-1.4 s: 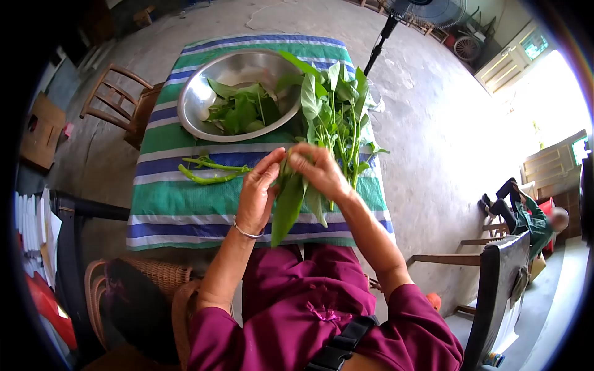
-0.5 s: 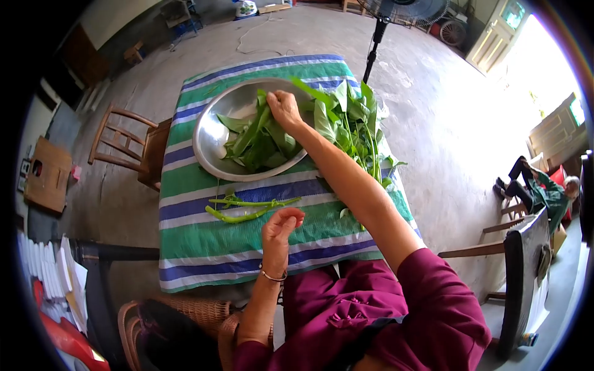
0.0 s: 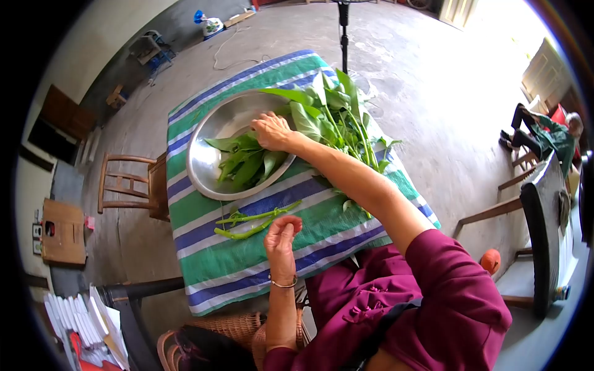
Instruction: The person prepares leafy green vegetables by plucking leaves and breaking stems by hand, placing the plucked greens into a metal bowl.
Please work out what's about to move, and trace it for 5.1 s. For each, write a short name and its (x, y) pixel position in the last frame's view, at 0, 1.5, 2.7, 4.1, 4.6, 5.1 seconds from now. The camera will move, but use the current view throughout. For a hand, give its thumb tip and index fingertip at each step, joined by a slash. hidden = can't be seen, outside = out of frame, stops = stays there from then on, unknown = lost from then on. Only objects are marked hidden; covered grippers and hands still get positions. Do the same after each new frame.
thick branching water spinach stalk: hidden (392, 182) (337, 194) (340, 194) (349, 202) (347, 202)
left hand: (290, 224)/(293, 219) (394, 214)/(388, 199) (304, 250)/(315, 235) (303, 242)/(309, 223) (302, 243)/(323, 246) (297, 245)/(324, 239)
right hand: (260, 138)/(257, 130) (392, 192)/(396, 177) (382, 186)/(366, 178) (381, 212)/(375, 198) (386, 194)/(368, 208) (387, 198)/(369, 213)

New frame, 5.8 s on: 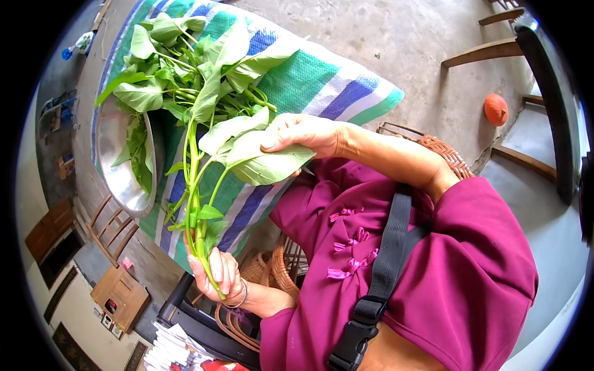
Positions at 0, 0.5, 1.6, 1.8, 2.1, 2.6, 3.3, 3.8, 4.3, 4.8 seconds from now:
thick branching water spinach stalk: (194, 176) (193, 167) (191, 162) (190, 161) (189, 162) stops
left hand: (184, 257)/(190, 230) (179, 254)/(186, 223) (179, 252)/(181, 217) (179, 252)/(181, 217) (175, 251)/(178, 219) (174, 249)/(180, 217) (173, 246)/(181, 218) stops
right hand: (265, 143)/(260, 162) (266, 140)/(262, 156) (261, 150)/(260, 155) (260, 152)/(262, 152) (264, 164)/(274, 159) (270, 160)/(276, 156) (269, 133)/(262, 152) (275, 127)/(266, 153) (275, 144)/(268, 167) (279, 149)/(273, 157)

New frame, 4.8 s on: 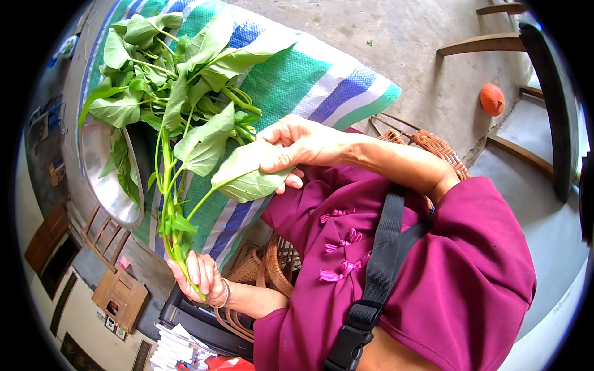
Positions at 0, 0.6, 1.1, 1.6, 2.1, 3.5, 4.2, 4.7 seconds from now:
thick branching water spinach stalk: (168, 181) (167, 181) (166, 181) (171, 186) (174, 207) (209, 189) (234, 216) (258, 198)
left hand: (165, 263)/(170, 239) (164, 264)/(171, 241) (164, 265)/(170, 241) (170, 265)/(169, 232) (179, 270)/(176, 237) (221, 253)/(203, 218) (251, 270)/(208, 239) (255, 269)/(220, 240)
right hand: (264, 168)/(259, 175) (275, 165)/(264, 175) (282, 171)/(257, 175) (274, 110)/(257, 89) outside (256, 222)/(230, 218) (220, 187)/(191, 205) (271, 153)/(247, 155)

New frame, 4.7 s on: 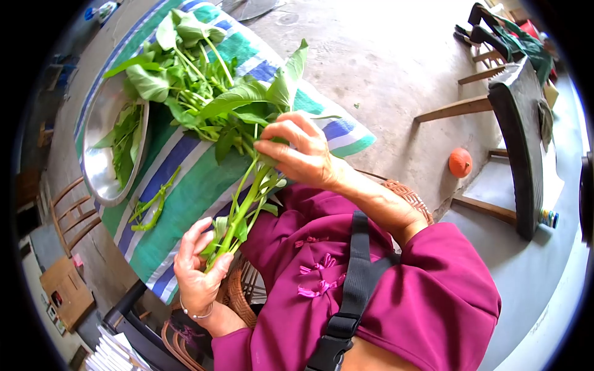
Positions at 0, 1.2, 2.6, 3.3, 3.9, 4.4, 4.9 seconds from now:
thick branching water spinach stalk: (255, 185) (265, 175) (262, 164) (250, 173) (250, 164) (247, 164) (243, 150)
left hand: (232, 256)/(207, 221) (234, 250)/(212, 219) (236, 226)/(241, 211) (237, 227)/(231, 211) (243, 222)/(237, 208) (243, 222)/(237, 207) (246, 213)/(235, 198)
right hand: (274, 154)/(261, 144) (307, 156)/(302, 147) (244, 234)/(242, 220) (288, 157)/(282, 156) (266, 209)/(246, 197) (271, 196)/(253, 181) (258, 170)/(257, 166)

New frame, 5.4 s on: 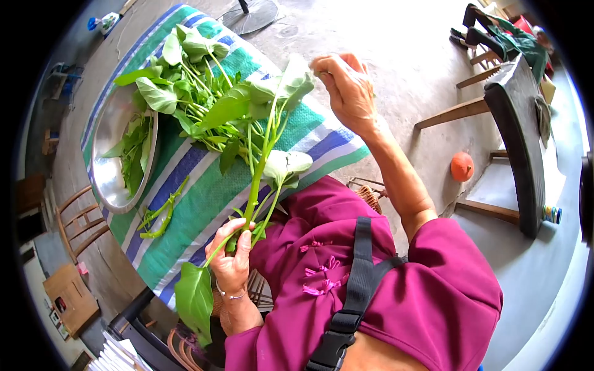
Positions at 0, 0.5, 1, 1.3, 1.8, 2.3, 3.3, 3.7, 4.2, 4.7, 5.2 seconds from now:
thick branching water spinach stalk: (259, 172) (256, 179) (253, 181) (252, 179) (252, 179) (252, 184) (240, 178) (233, 176) (243, 179) (248, 185) (252, 186)
handful of broad green leaves: hidden hidden hidden (299, 95) hidden hidden (316, 126) (334, 119) (310, 135) (327, 85) (321, 146)
left hand: (247, 232)/(240, 221) (239, 240)/(233, 230) (236, 238)/(230, 228) (237, 232)/(230, 220) (237, 231)/(231, 219) (237, 229)/(231, 217) (234, 234)/(226, 221) (229, 239)/(221, 224) (236, 234)/(228, 222) (235, 239)/(227, 227) (234, 239)/(228, 228)
right hand: (320, 71)/(320, 67) (288, 118)/(279, 116) (288, 127)/(279, 122) (298, 69)/(291, 64) (278, 109)/(270, 99) (280, 161)/(274, 154) (296, 129)/(288, 122) (275, 126)/(271, 117) (293, 110)/(286, 109) (313, 67)/(306, 67) (277, 155)/(274, 150)

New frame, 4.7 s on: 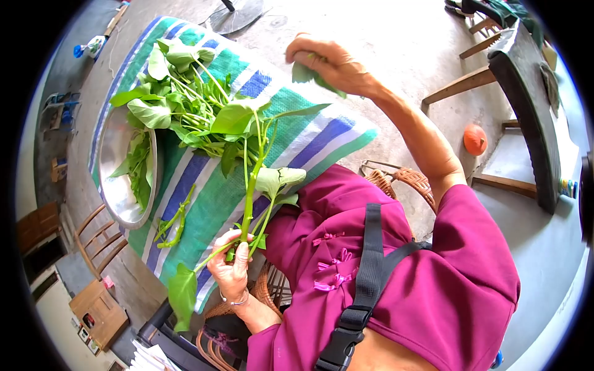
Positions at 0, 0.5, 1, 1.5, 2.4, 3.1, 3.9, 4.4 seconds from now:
thick branching water spinach stalk: (251, 187) (253, 190) (253, 191) (246, 197) (213, 208) (213, 206) (224, 209) (178, 233)
handful of broad green leaves: (314, 74) (316, 140) (315, 98) (317, 78) (290, 113) (265, 129) (279, 132) (285, 99)
left hand: (244, 243)/(235, 232) (242, 243)/(236, 233) (246, 240)/(237, 228) (241, 245)/(233, 235) (222, 258)/(212, 237) (219, 252)/(211, 232) (227, 245)/(221, 223) (182, 267)/(180, 246)
right hand: (295, 58)/(288, 59) (272, 157)/(269, 151) (278, 152)/(281, 144) (298, 58)/(293, 58) (245, 158)/(243, 151) (252, 108)/(246, 103) (227, 173)/(233, 170) (272, 41)/(263, 47)

